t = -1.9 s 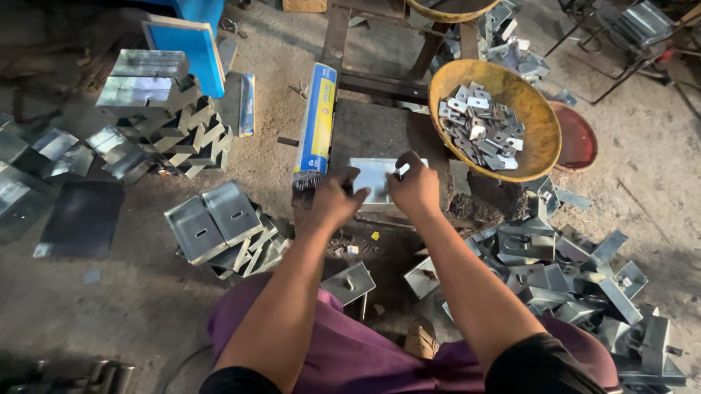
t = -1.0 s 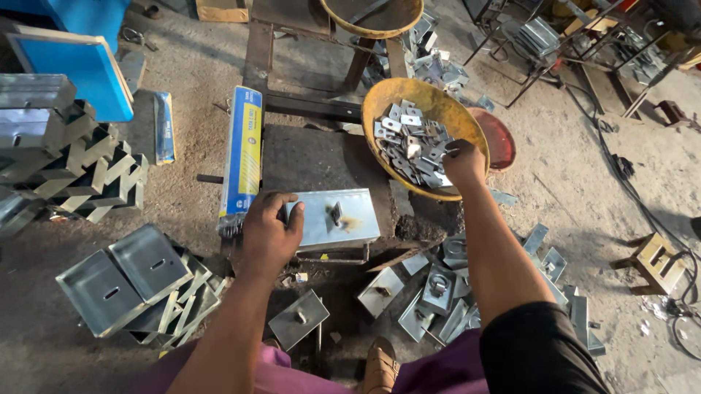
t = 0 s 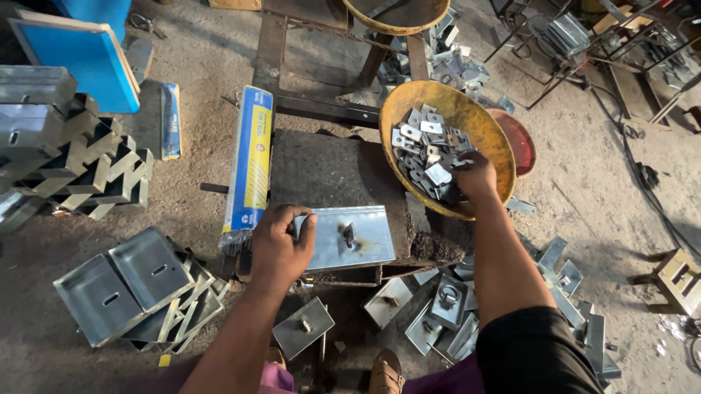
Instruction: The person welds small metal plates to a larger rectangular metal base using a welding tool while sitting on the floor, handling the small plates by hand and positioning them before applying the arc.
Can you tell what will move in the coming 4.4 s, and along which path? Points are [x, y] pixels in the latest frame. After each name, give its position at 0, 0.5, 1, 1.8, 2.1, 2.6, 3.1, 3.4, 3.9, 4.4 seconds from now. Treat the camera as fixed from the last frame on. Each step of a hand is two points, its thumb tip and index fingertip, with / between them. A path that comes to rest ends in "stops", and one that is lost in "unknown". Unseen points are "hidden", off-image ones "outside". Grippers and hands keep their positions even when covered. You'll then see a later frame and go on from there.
right hand: [458, 172]/[458, 158] [473, 162]/[478, 150] [445, 175]/[445, 165] [475, 178]/[476, 169] [471, 179]/[470, 171] [473, 180]/[471, 172] [445, 182]/[444, 172] [436, 192]/[441, 181] [463, 184]/[468, 167] [452, 187]/[459, 170]

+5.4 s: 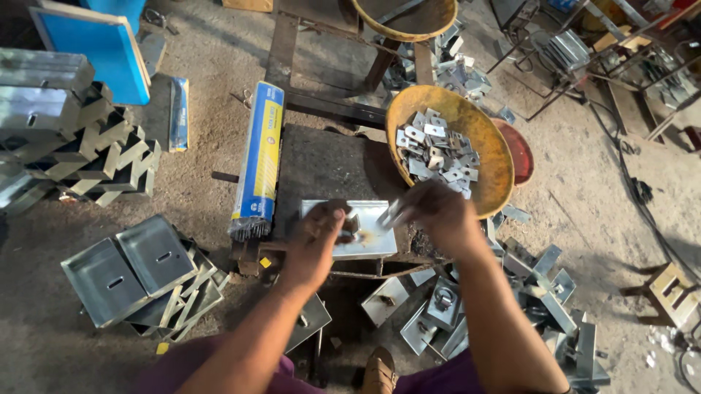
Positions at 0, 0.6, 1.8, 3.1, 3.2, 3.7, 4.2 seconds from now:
small metal plate with hole: [389, 217] hidden [341, 336] [286, 269] [288, 270] [290, 269] hidden
black welding electrode holder with rod and cable: hidden hidden [599, 338] [420, 361] [417, 359] [415, 356] [424, 350]
left hand: [338, 212]/[349, 214] [383, 287]/[383, 278] [320, 290]/[319, 295] [281, 248]/[283, 253] stops
right hand: [414, 219]/[410, 202] [410, 291]/[409, 257] [604, 333]/[593, 327] outside/[433, 348] outside/[427, 346] outside/[422, 345] [384, 391]/[421, 338]

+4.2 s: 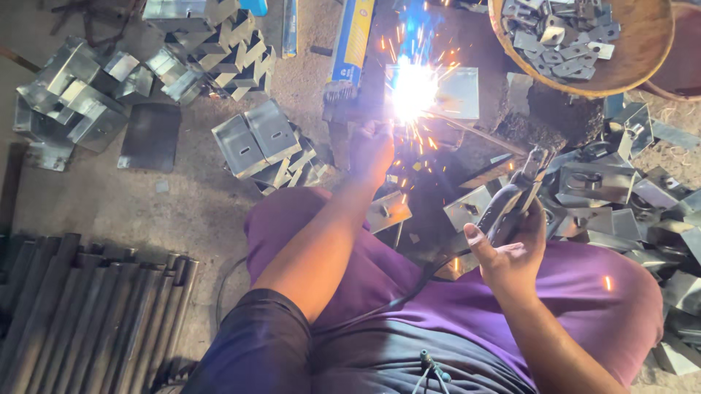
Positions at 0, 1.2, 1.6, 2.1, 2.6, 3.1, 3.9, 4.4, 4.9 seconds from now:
black welding electrode holder with rod and cable: [515, 199] [513, 196] [512, 198] [570, 182] [450, 226] [363, 212] [349, 196] stops
left hand: [388, 125]/[390, 130] [385, 122]/[390, 128] [390, 128]/[391, 126] [393, 117]/[402, 124] [424, 143]/[426, 154] [440, 209]/[433, 205] [464, 167]/[456, 160] [457, 170]/[451, 162] [456, 165]/[451, 154]
right hand: [470, 228]/[514, 191] [465, 229]/[509, 190] [461, 232]/[503, 191] [510, 216]/[562, 183] [455, 238]/[467, 216] [389, 236]/[377, 209] [378, 219]/[363, 194] [375, 228]/[368, 204] [381, 216]/[367, 194]

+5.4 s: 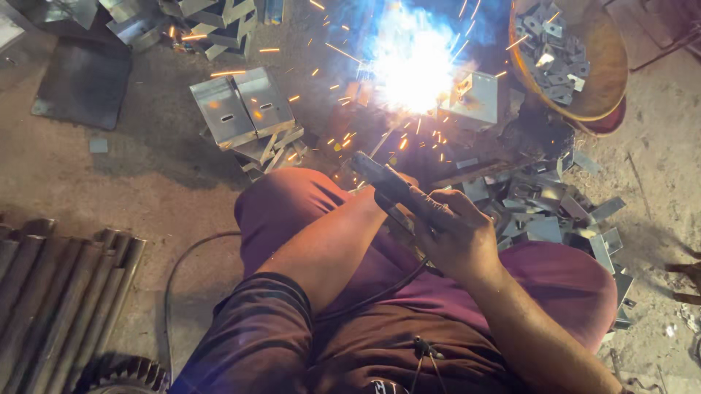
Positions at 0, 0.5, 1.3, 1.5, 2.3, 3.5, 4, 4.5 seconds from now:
rectangular metal box base with centre lug: [460, 96] [460, 96] [484, 120] [468, 119] [472, 96] [470, 122] stops
small metal plate with hole: hidden hidden hidden hidden [537, 72] [542, 104] hidden hidden
black welding electrode holder with rod and cable: [392, 188] [421, 181] [620, 204] [618, 204] [614, 198] [595, 193] [589, 191] [598, 190]
left hand: [445, 181]/[440, 168] [420, 204]/[417, 190] [469, 110]/[478, 106] [467, 103]/[461, 98] [465, 72]/[445, 66] [460, 103]/[440, 95] [397, 167]/[399, 149] [403, 168]/[405, 163]
right hand: [418, 216]/[413, 190] [441, 206]/[446, 182] [640, 211]/[613, 200] [633, 208]/[605, 205] [587, 201]/[616, 188] [571, 196]/[606, 178] [562, 194]/[591, 176] [562, 191]/[608, 176]

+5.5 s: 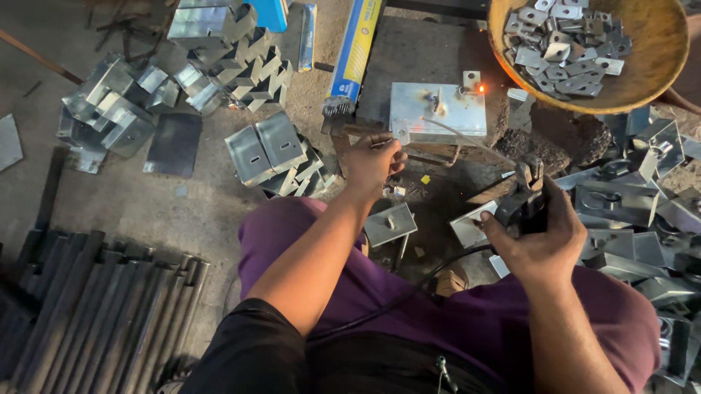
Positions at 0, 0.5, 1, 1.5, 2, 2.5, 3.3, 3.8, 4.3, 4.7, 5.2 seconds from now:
small metal plate with hole: [400, 134] [399, 134] [401, 135] hidden hidden hidden hidden [422, 125] stops
black welding electrode holder with rod and cable: [524, 202] [509, 202] [508, 204] [515, 204] [517, 197] [516, 195] [516, 192] [471, 206] [379, 215] [368, 203] [367, 202]
left hand: [397, 142]/[394, 138] [395, 141]/[395, 144] [397, 143]/[395, 145] [398, 142]/[399, 143] [397, 139]/[395, 135] [387, 134]/[360, 122] [395, 134]/[395, 140] [421, 163]/[414, 164] [449, 205]/[454, 192] [447, 212]/[453, 198] [456, 181]/[459, 163]
right hand: [484, 213]/[534, 171] [474, 215]/[522, 174] [471, 216]/[517, 177] [479, 212]/[510, 182] [484, 204]/[512, 183] [483, 209]/[510, 177] [484, 206]/[510, 184] [455, 226]/[495, 179] [379, 238]/[384, 199] [370, 225]/[367, 191] [369, 223]/[362, 189]

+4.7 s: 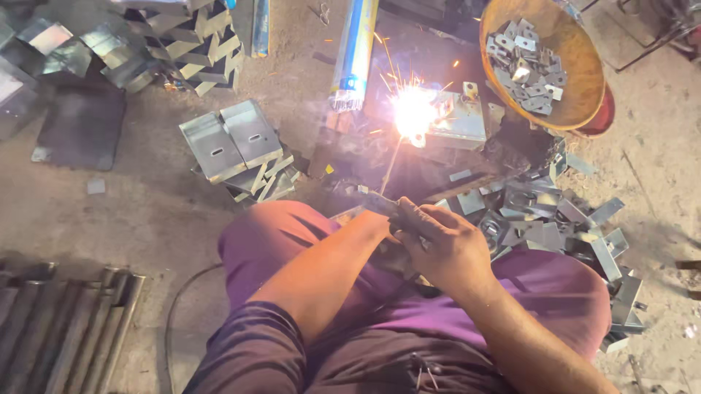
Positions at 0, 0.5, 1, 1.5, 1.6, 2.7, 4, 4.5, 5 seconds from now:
rectangular metal box base with centre lug: [445, 118] [445, 118] [445, 118] [445, 118] [445, 118] [445, 118] [648, 108] hidden hidden
black welding electrode holder with rod and cable: [400, 212] [399, 211] [397, 212] [396, 213] [397, 214] [623, 315] hidden hidden hidden
left hand: [422, 223]/[424, 210] [433, 195]/[433, 179] [436, 193]/[435, 175] [440, 192]/[439, 173] [440, 192]/[438, 173] [440, 163]/[441, 162] [615, 92]/[600, 96] [490, 157]/[481, 149] [459, 176]/[448, 169]
right hand: [399, 234]/[401, 200] [398, 231]/[394, 197] [394, 231]/[393, 196] [397, 228]/[395, 196] [398, 231]/[396, 198] [644, 302]/[634, 291] outside outside [551, 243]/[551, 241]

